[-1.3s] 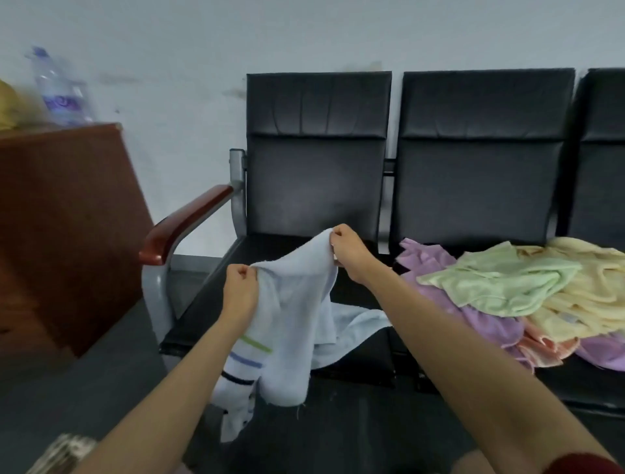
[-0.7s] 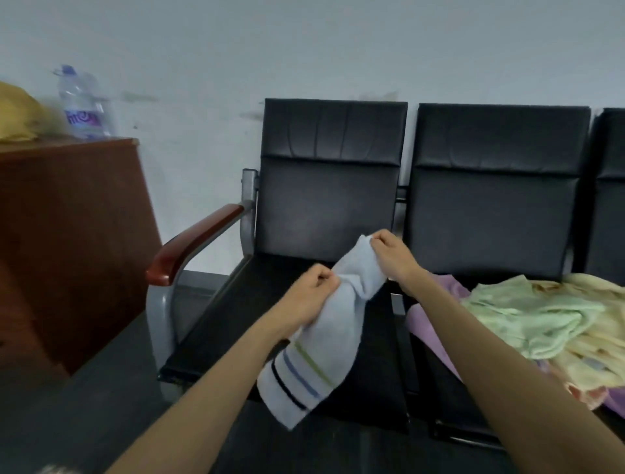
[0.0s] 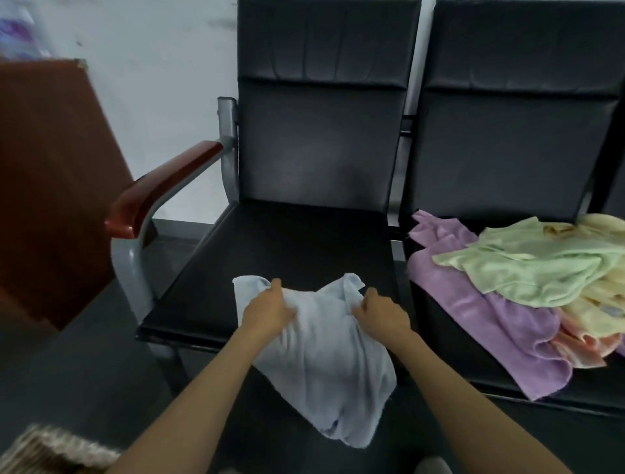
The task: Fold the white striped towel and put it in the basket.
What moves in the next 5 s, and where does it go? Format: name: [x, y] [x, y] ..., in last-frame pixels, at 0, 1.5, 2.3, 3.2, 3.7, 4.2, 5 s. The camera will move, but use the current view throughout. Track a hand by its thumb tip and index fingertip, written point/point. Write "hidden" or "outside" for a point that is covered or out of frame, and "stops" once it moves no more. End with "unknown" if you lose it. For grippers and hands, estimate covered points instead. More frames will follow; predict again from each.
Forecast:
white striped towel: [324, 352] [326, 356] [316, 317] [317, 310] [308, 303] [308, 276] [305, 247]
left hand: [291, 305]/[277, 277] [309, 329]/[293, 310] [295, 256]/[281, 235] [298, 276]/[290, 255] [284, 268]/[278, 261] [285, 239]/[281, 229] [279, 294]/[274, 281]
right hand: [355, 301]/[365, 303] [382, 298]/[377, 281] [339, 264]/[351, 248] [343, 296]/[346, 263] [333, 272]/[334, 261] [340, 250]/[337, 238] [354, 283]/[342, 272]

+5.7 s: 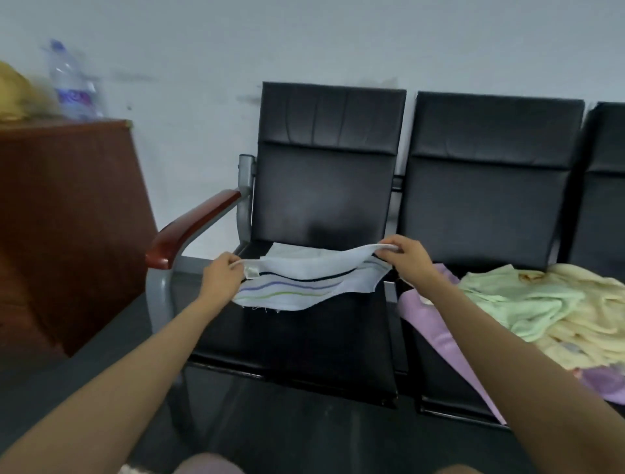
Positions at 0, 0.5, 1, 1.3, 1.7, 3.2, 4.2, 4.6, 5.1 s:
white striped towel: [312, 278] [325, 312] [329, 353] [330, 336] [324, 352] [347, 323] [315, 346] [317, 336] [320, 344]
left hand: [237, 264]/[242, 266] [205, 219]/[211, 213] [256, 289]/[254, 290] [277, 249]/[275, 249] [282, 279]/[279, 279] [242, 215]/[235, 219] [236, 309]/[234, 314] [246, 288]/[245, 291] [307, 307]/[302, 299]
right hand: [377, 252]/[376, 253] [438, 210]/[434, 218] [410, 290]/[409, 299] [395, 265]/[395, 273] [381, 292]/[382, 292] [466, 220]/[495, 239] [399, 311]/[402, 313] [390, 298]/[387, 305] [345, 319]/[347, 305]

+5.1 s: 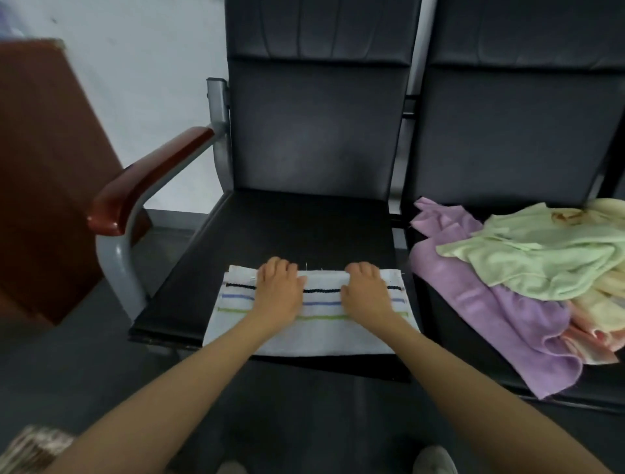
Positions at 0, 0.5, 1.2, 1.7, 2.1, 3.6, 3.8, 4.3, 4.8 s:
white striped towel: [318, 313] [314, 312] [309, 312] [288, 308] [311, 317] [320, 312] [320, 312] [331, 285] [340, 292]
left hand: [301, 272]/[295, 261] [280, 302]/[271, 277] [240, 291]/[220, 298] [273, 246]/[287, 237] [309, 272]/[319, 258] [298, 296]/[284, 271] [297, 298]/[269, 296] [295, 263]/[284, 249] [313, 293]/[316, 258]
right hand: [348, 283]/[350, 265] [348, 299]/[353, 273] [344, 305]/[341, 283] [297, 308]/[303, 281] [337, 309]/[336, 296] [337, 299]/[347, 275] [341, 297]/[379, 286] [367, 258]/[378, 246] [371, 305]/[366, 268]

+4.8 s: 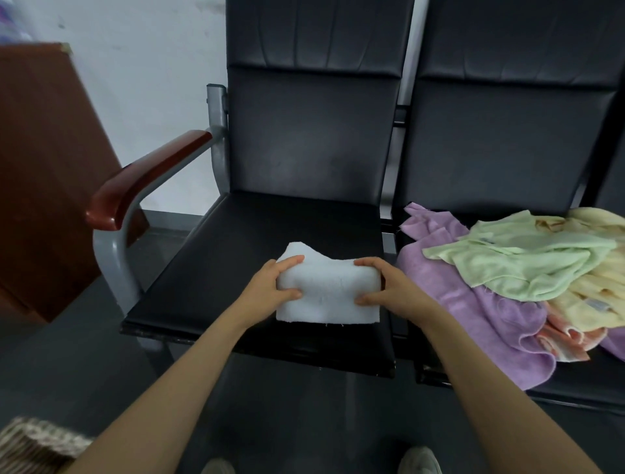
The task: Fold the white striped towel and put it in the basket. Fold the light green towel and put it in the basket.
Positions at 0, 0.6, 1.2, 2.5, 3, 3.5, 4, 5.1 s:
white striped towel: [327, 288] [333, 270] [333, 268] outside outside outside outside hidden
left hand: [301, 289]/[305, 255] [294, 277]/[295, 264] [294, 252]/[279, 238] outside outside outside outside [451, 283]/[445, 275]
right hand: [356, 302]/[352, 266] [370, 280]/[372, 264] [369, 261]/[372, 251] outside/[25, 467] outside outside outside [507, 287]/[503, 266]

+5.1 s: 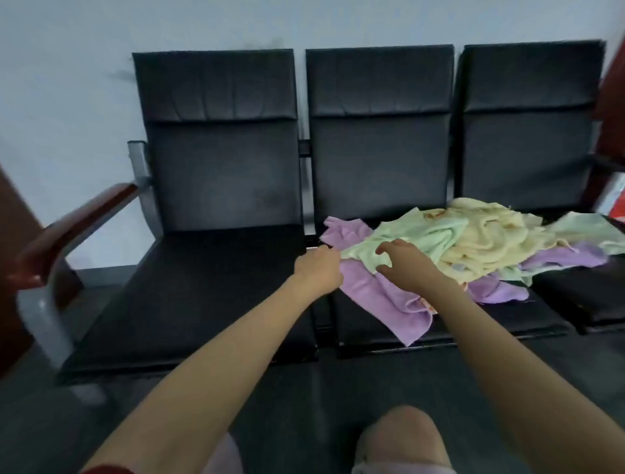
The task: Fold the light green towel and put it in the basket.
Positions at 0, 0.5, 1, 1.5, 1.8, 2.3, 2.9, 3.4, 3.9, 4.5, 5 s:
light green towel: [410, 236] [406, 239] [397, 224] [316, 293] [266, 299] [233, 339] [253, 350] [261, 337] [262, 347] [247, 340] [253, 340]
left hand: [337, 268]/[335, 264] [387, 268]/[380, 260] [387, 234]/[390, 233] [273, 222]/[284, 225] [200, 228]/[207, 236] [200, 327]/[197, 302] [225, 304]/[218, 297] [218, 308]/[212, 305] [213, 315]/[202, 308] [177, 276]/[178, 280] [216, 309]/[204, 297]
right hand: [379, 263]/[377, 249] [432, 267]/[425, 249] [400, 217]/[396, 217] [347, 281]/[346, 273] [308, 214]/[304, 217] [260, 318]/[266, 294] [267, 310]/[276, 294] [286, 270]/[282, 257] [271, 304]/[283, 303] [290, 250]/[288, 249] [265, 303]/[264, 288]

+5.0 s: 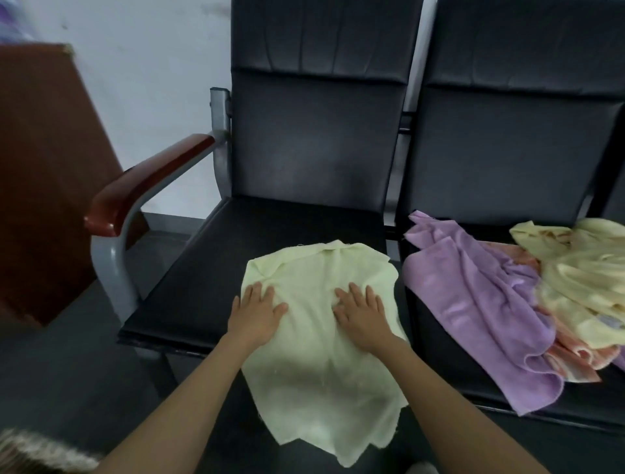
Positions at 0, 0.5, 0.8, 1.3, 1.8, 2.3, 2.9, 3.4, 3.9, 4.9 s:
light green towel: [318, 347] [313, 337] [307, 320] [308, 310] [306, 308] [303, 304] [296, 275] [297, 264] [300, 260] [316, 346]
left hand: [282, 301]/[269, 282] [284, 275]/[268, 255] [280, 243]/[281, 222] [282, 312]/[284, 266] [282, 273]/[278, 261] [274, 263]/[274, 252] [265, 284]/[262, 275] [234, 306]/[234, 299] [209, 259]/[222, 264] [214, 271]/[228, 272]
right hand: [338, 306]/[337, 287] [316, 294]/[321, 271] [309, 252]/[317, 238] [308, 303]/[308, 280] [317, 280]/[324, 264] [323, 272]/[325, 263] [327, 289]/[329, 288] [349, 303]/[351, 293] [378, 272]/[379, 274] [408, 271]/[406, 285]

